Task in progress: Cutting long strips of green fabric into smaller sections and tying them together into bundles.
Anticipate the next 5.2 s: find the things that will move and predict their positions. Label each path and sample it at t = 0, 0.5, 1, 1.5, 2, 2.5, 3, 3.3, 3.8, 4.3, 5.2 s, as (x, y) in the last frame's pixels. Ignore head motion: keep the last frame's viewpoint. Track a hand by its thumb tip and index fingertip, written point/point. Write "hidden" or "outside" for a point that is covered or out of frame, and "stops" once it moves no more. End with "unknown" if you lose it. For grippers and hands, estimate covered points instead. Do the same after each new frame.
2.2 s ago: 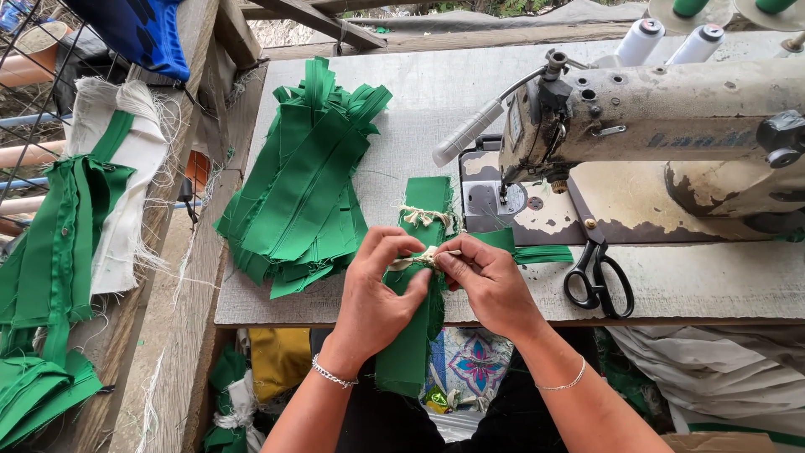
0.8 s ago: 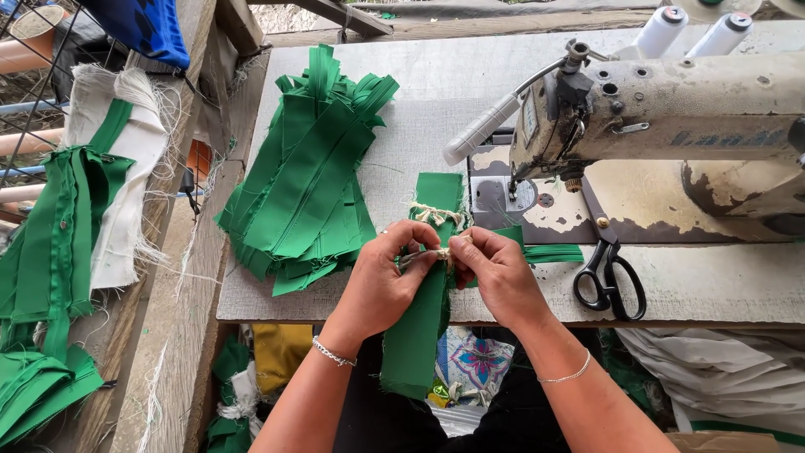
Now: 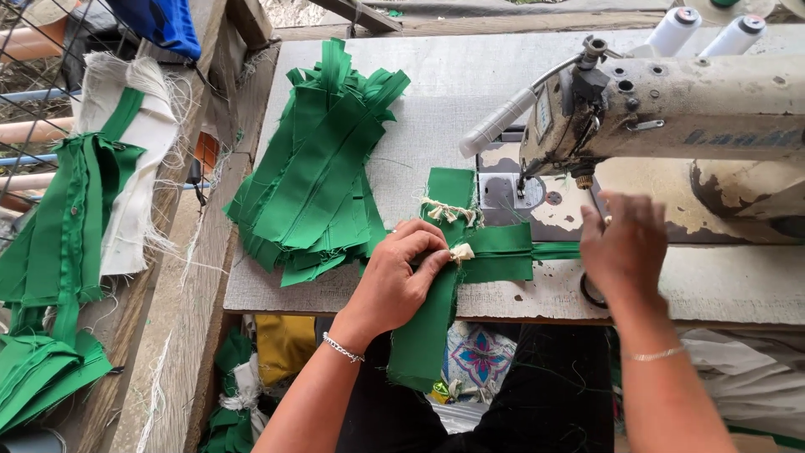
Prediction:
black-handled scissors: (602, 220) (605, 243) (594, 281) (513, 299) (510, 282) (496, 306) (498, 311) (498, 313) (498, 319) (501, 305) (515, 326)
left hand: (446, 252)/(445, 260) (427, 260)/(428, 263) (417, 275)/(428, 273) (447, 287)/(434, 264) (438, 274)/(434, 264) (439, 270)/(432, 266) (439, 270)/(432, 268) (438, 271)/(433, 268) (438, 275)/(432, 260) (445, 269)/(447, 268) (445, 272)/(449, 265)
right hand: (585, 208)/(603, 197) (590, 201)/(606, 200) (566, 292)/(554, 290) (459, 281)/(453, 283) (464, 286)/(460, 277) (465, 314)/(476, 328) (464, 313)/(471, 324) (464, 312)/(476, 327) (464, 302)/(466, 316) (466, 301)/(459, 300) (489, 298)/(481, 305)

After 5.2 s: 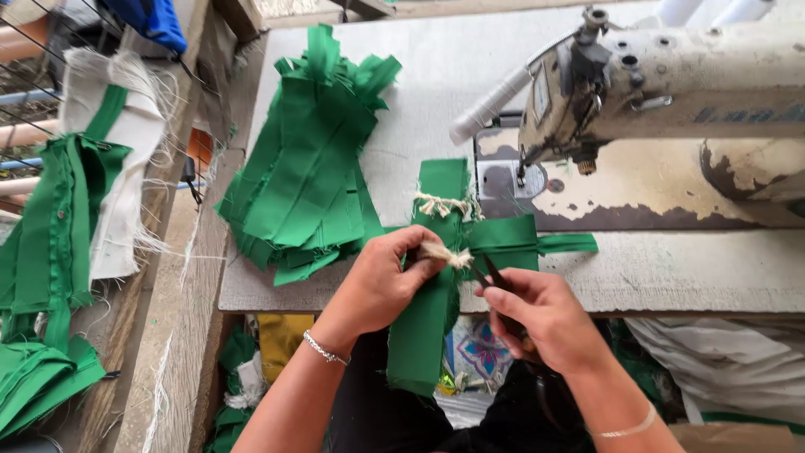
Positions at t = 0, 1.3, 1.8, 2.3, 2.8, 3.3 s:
tied bundle of green fabric strips: (430, 277) (455, 261) (453, 195) (425, 276) stops
black-handled scissors: (516, 321) hidden hidden hidden (692, 239) (692, 239)
left hand: (444, 265)/(448, 257) (463, 254)/(467, 246) (462, 234)/(474, 203) (440, 246)/(444, 245) (425, 235)/(425, 238) (432, 243)/(426, 241)
right hand: (490, 290)/(482, 297) (503, 238)/(499, 253) unknown

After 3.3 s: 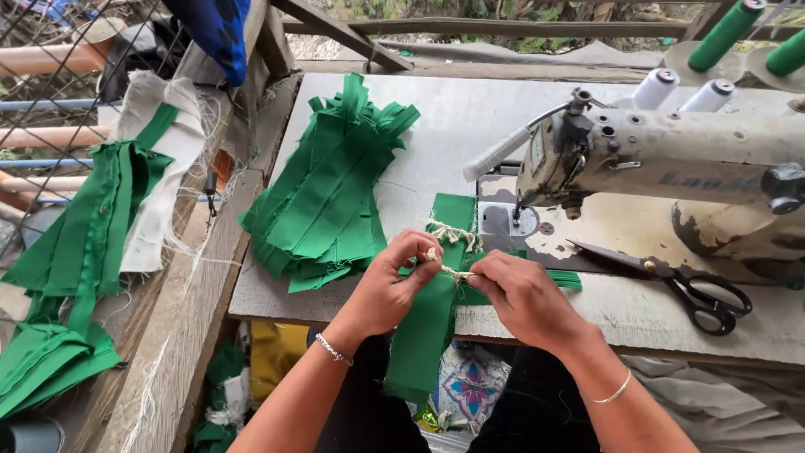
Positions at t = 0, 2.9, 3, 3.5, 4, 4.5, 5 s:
tied bundle of green fabric strips: (431, 298) (362, 261) (373, 255) (375, 263) (392, 274) (428, 299) (428, 302)
left hand: (442, 266)/(437, 264) (441, 240)/(435, 231) (446, 241)/(438, 235) (434, 232)/(433, 227) (422, 249)/(423, 242) (406, 264)/(408, 264) (412, 268)/(413, 279)

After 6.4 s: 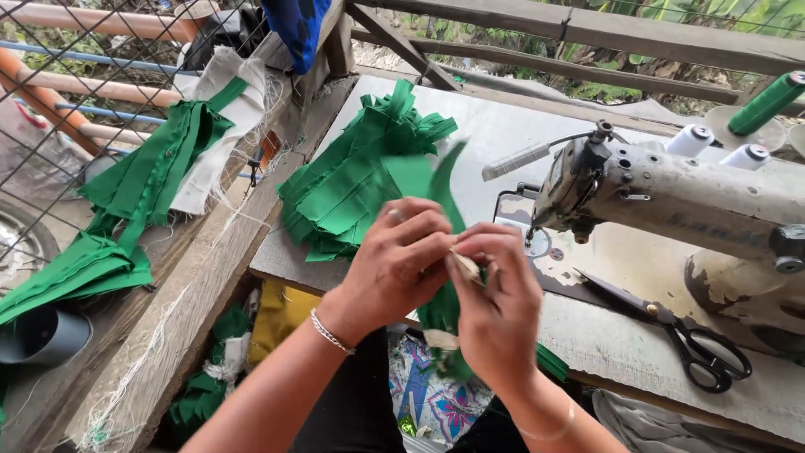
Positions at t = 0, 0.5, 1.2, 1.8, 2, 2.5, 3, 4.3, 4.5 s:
tied bundle of green fabric strips: (438, 271) (429, 277) (415, 243) (406, 226) (405, 229) (409, 259) (411, 261) (430, 264) (417, 265)
left hand: (455, 247)/(450, 254) (432, 248)/(441, 246) (416, 246)/(408, 247) (373, 228)/(372, 233) (386, 223)/(377, 231) (402, 228)/(404, 231) (409, 251)/(409, 259) (424, 258)/(430, 229) (437, 287)/(451, 241)
right hand: (453, 255)/(459, 254) (438, 240)/(438, 235) (420, 219)/(420, 217) (391, 215)/(392, 213) (401, 205)/(400, 206) (412, 239)/(412, 230) (409, 260)/(414, 259) (432, 256)/(459, 245) (446, 259)/(473, 236)

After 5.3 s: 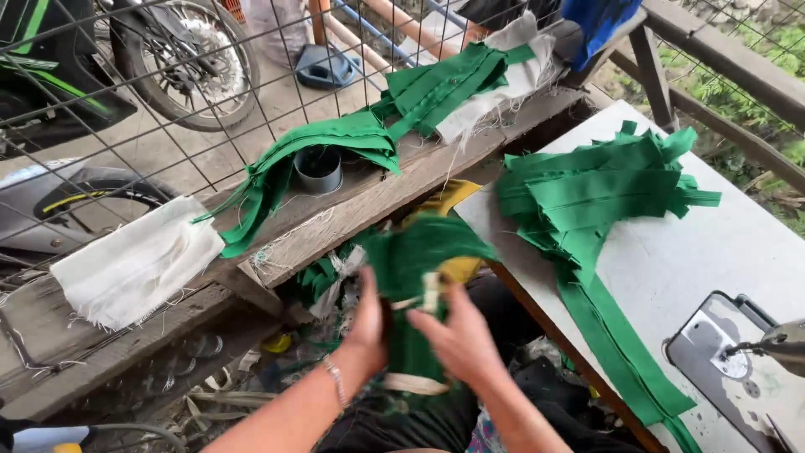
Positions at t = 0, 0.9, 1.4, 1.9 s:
tied bundle of green fabric strips: (419, 302) (338, 379) (411, 239) (419, 213)
left hand: (367, 267)/(422, 277) (350, 398)/(331, 390) (423, 263)/(394, 246) (436, 285)/(431, 261)
right hand: (415, 315)/(429, 291) (442, 364)/(430, 353) (436, 340)/(422, 331) (423, 344)/(405, 342)

